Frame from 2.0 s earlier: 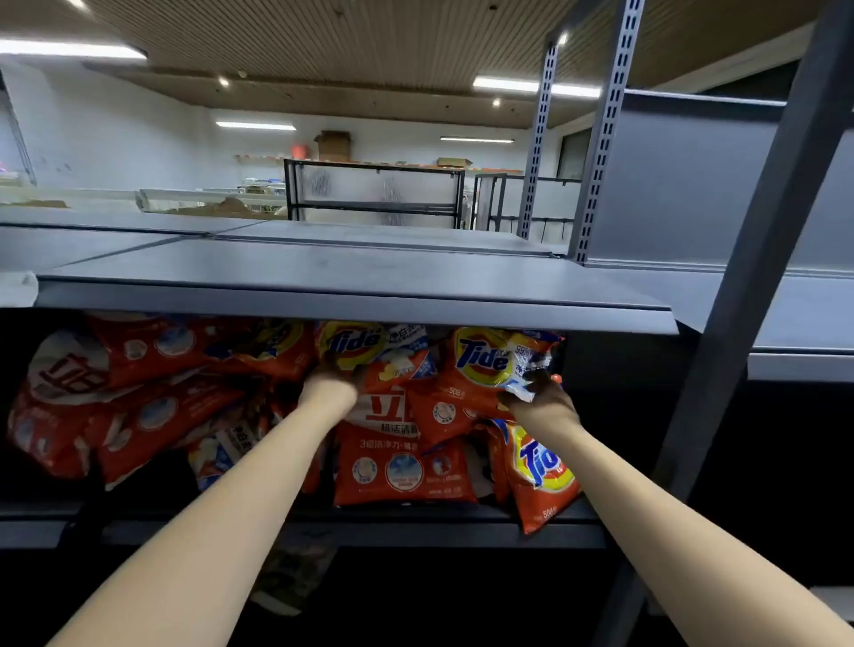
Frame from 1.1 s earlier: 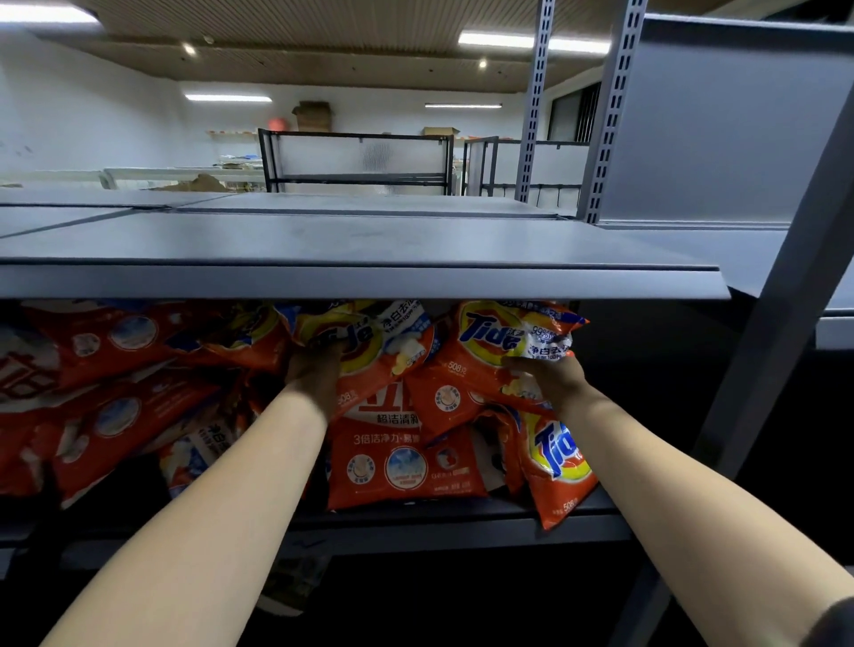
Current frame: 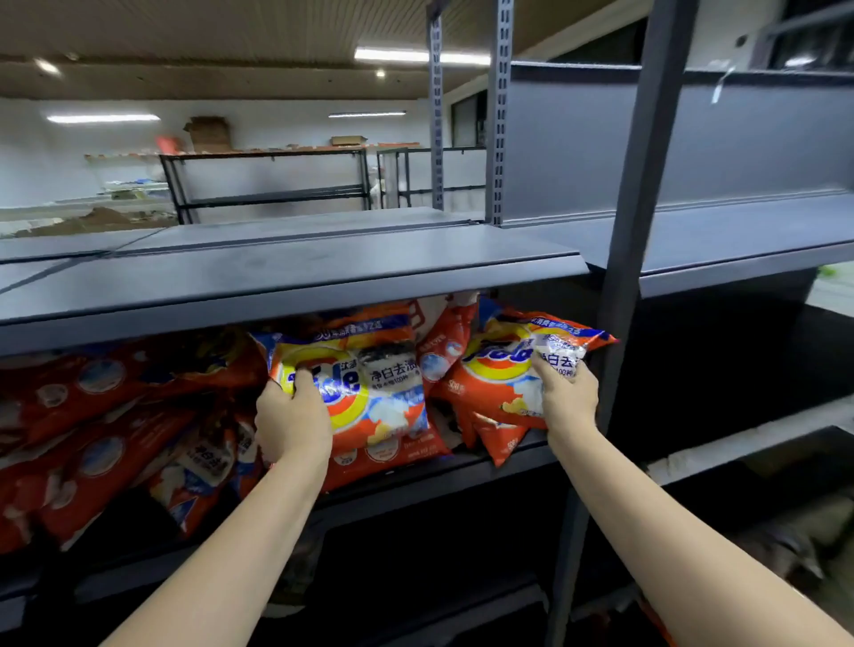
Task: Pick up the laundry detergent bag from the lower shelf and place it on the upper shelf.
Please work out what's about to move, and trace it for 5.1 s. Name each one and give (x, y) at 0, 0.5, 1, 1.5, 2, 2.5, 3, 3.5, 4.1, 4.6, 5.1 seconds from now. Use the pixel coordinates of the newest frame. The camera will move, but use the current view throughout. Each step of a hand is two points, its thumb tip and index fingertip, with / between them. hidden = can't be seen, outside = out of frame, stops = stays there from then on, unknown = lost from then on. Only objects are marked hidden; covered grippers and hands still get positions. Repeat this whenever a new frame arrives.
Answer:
orange Tide detergent bag: (350, 384) (490, 436) (718, 413) outside outside outside outside outside (839, 191) (853, 195) (851, 194)
orange Tide detergent bag: (518, 367) (710, 465) outside outside outside outside outside outside outside (853, 176) (852, 176)
left hand: (291, 371)/(299, 397) (422, 397)/(440, 435) (665, 370)/(680, 399) (839, 299)/(839, 322) outside outside outside outside (836, 168)/(816, 173) (853, 176)/(839, 182) outside
right hand: (531, 349)/(540, 351) (753, 436)/(756, 451) outside outside outside outside outside outside outside outside outside

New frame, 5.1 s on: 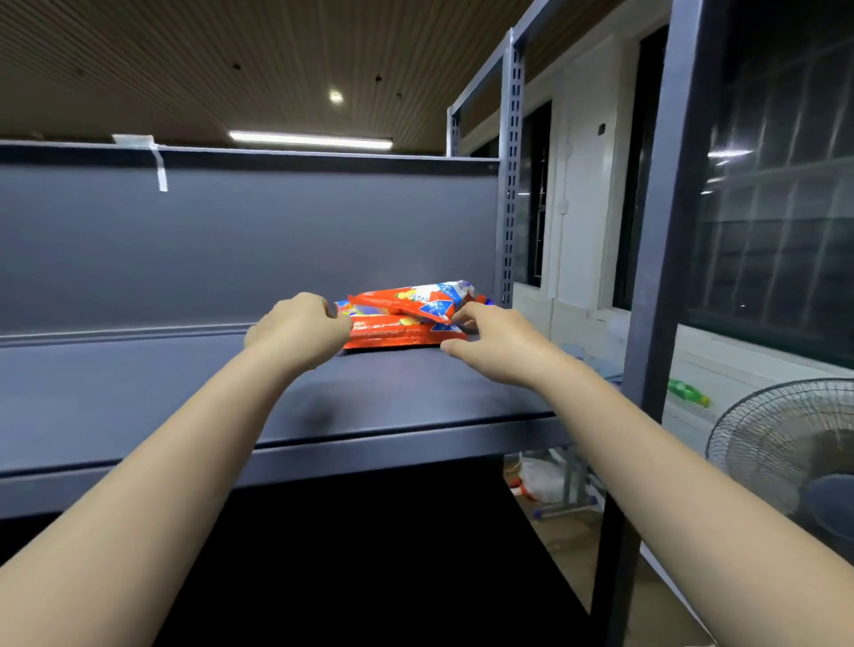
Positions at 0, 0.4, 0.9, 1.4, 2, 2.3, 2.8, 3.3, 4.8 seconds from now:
left hand: (338, 318)/(330, 334) (215, 414)/(199, 412) outside outside unknown
right hand: (443, 339)/(451, 321) (347, 431)/(351, 392) outside outside outside outside outside outside outside

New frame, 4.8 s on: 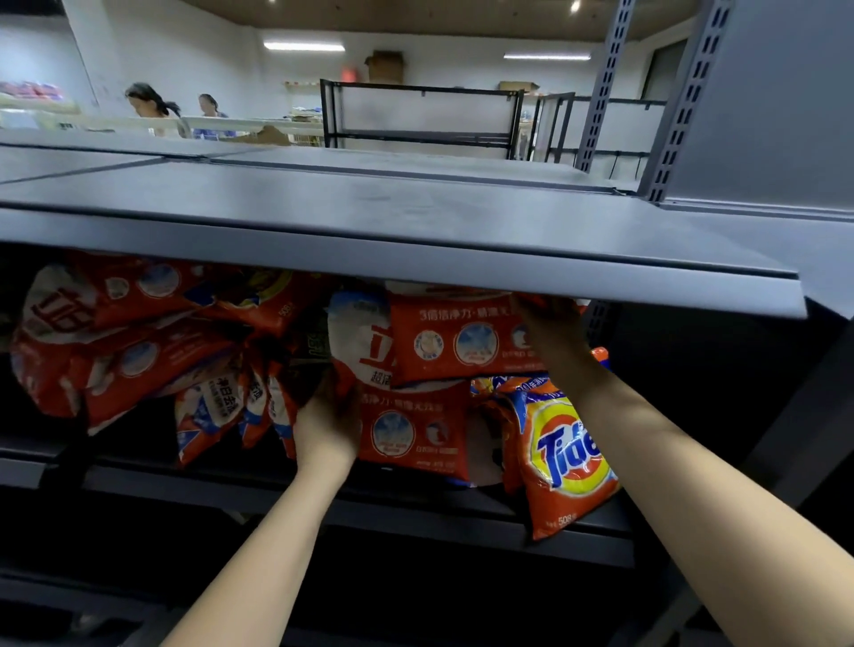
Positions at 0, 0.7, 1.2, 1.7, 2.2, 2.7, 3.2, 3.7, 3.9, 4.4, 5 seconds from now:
red, white and blue Liby detergent bag: (394, 394) (356, 441) (606, 541) outside outside outside outside outside outside outside outside
red, white and blue Liby detergent bag: (467, 331) (584, 430) outside hidden hidden outside outside outside outside stops
left hand: (352, 376)/(346, 372) (286, 413)/(288, 448) (510, 498)/(502, 514) outside outside outside outside outside outside outside outside
right hand: (509, 294)/(518, 285) (674, 434)/(666, 448) unknown

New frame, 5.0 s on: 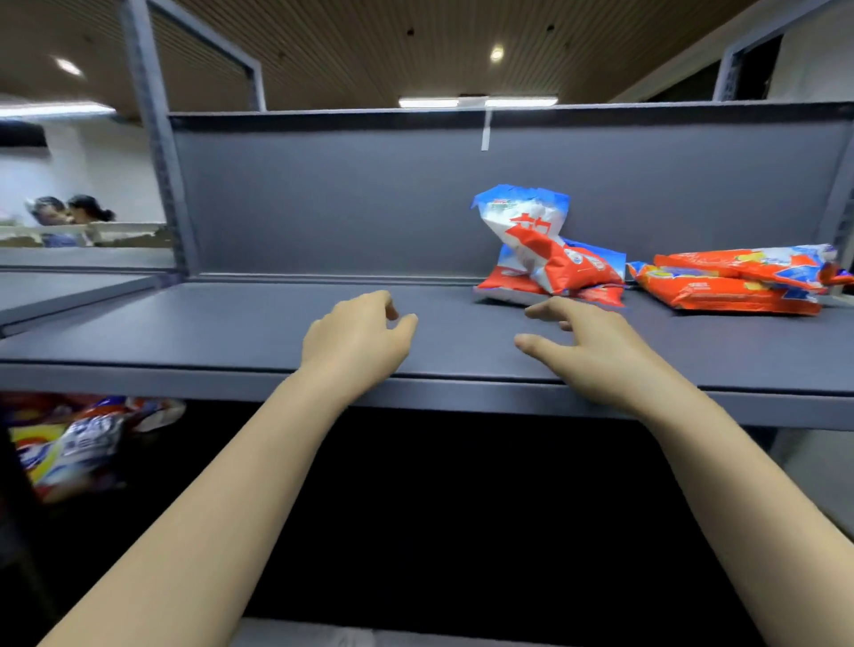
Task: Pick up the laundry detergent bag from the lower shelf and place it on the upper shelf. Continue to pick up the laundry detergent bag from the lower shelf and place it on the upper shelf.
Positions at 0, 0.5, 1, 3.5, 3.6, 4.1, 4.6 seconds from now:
left hand: (406, 308)/(393, 316) (56, 481)/(62, 487) outside outside outside outside outside
right hand: (516, 335)/(521, 309) (164, 522)/(186, 476) outside (30, 362)/(53, 354) (26, 365)/(44, 358) outside outside

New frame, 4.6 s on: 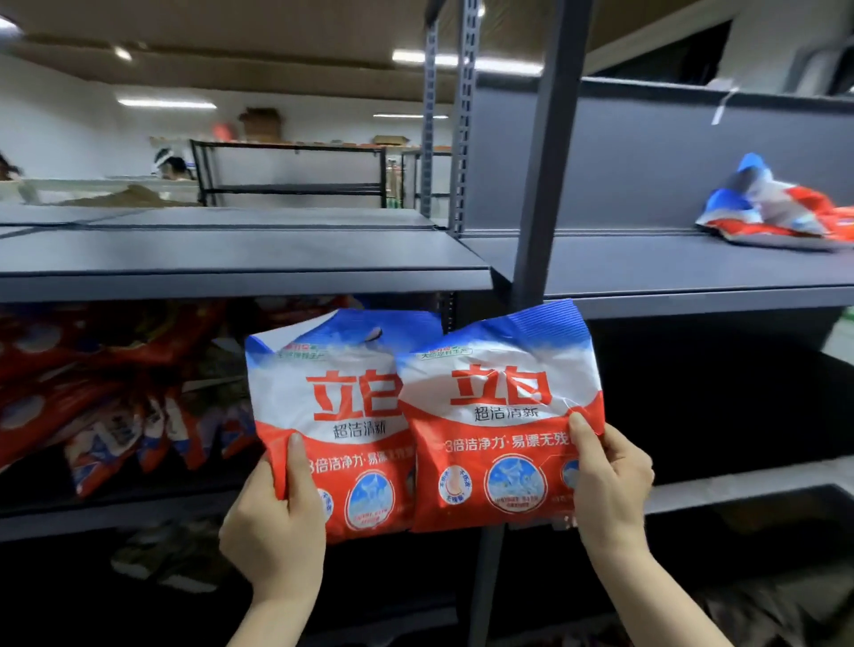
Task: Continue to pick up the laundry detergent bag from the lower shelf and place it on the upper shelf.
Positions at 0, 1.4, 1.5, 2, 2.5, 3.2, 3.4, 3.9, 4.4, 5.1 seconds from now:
red, white and blue Liby detergent bag: (344, 424) (801, 216) (801, 210) (732, 177) (709, 218) (708, 229) (704, 220) stops
red, white and blue Liby detergent bag: (500, 416) outside outside outside outside (740, 181) (744, 175) stops
left hand: (299, 441)/(305, 467) (831, 190)/(813, 222) (823, 182)/(812, 209) (751, 154)/(732, 164) (788, 232)/(735, 218) (767, 232)/(747, 230) (775, 227)/(756, 231) (827, 235)/(805, 246) (799, 305)/(772, 323) (536, 472)/(519, 492)
right hand: (569, 412)/(554, 429) outside outside outside outside (825, 210)/(824, 186) (846, 215)/(838, 199) outside outside/(831, 291) (621, 457)/(588, 437)

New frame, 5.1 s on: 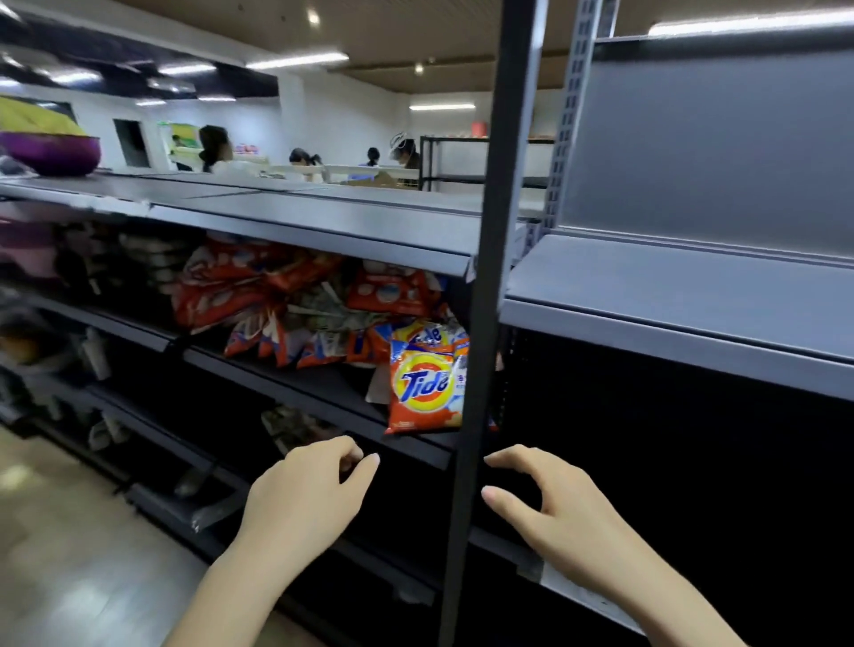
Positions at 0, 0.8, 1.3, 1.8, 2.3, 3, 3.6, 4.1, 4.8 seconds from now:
orange Tide detergent bag: (430, 383) (430, 383) (432, 387) (432, 392) (418, 400) (381, 397) (463, 461) outside hidden
orange Tide detergent bag: hidden hidden (421, 346) (416, 350) (424, 348) (375, 328) (367, 368) (621, 379) outside
left hand: (376, 445)/(367, 459) (360, 385)/(359, 391) (401, 386)/(402, 383) (406, 380)/(402, 385) (404, 375)/(408, 380) (352, 330)/(353, 330) (334, 338)/(352, 349) (575, 337)/(594, 334) outside
right hand: (480, 485)/(477, 454) (398, 395)/(421, 378) (428, 380)/(466, 376) (437, 383)/(451, 381) (416, 392)/(450, 386) (400, 392)/(398, 396) (513, 457)/(488, 505) outside unknown

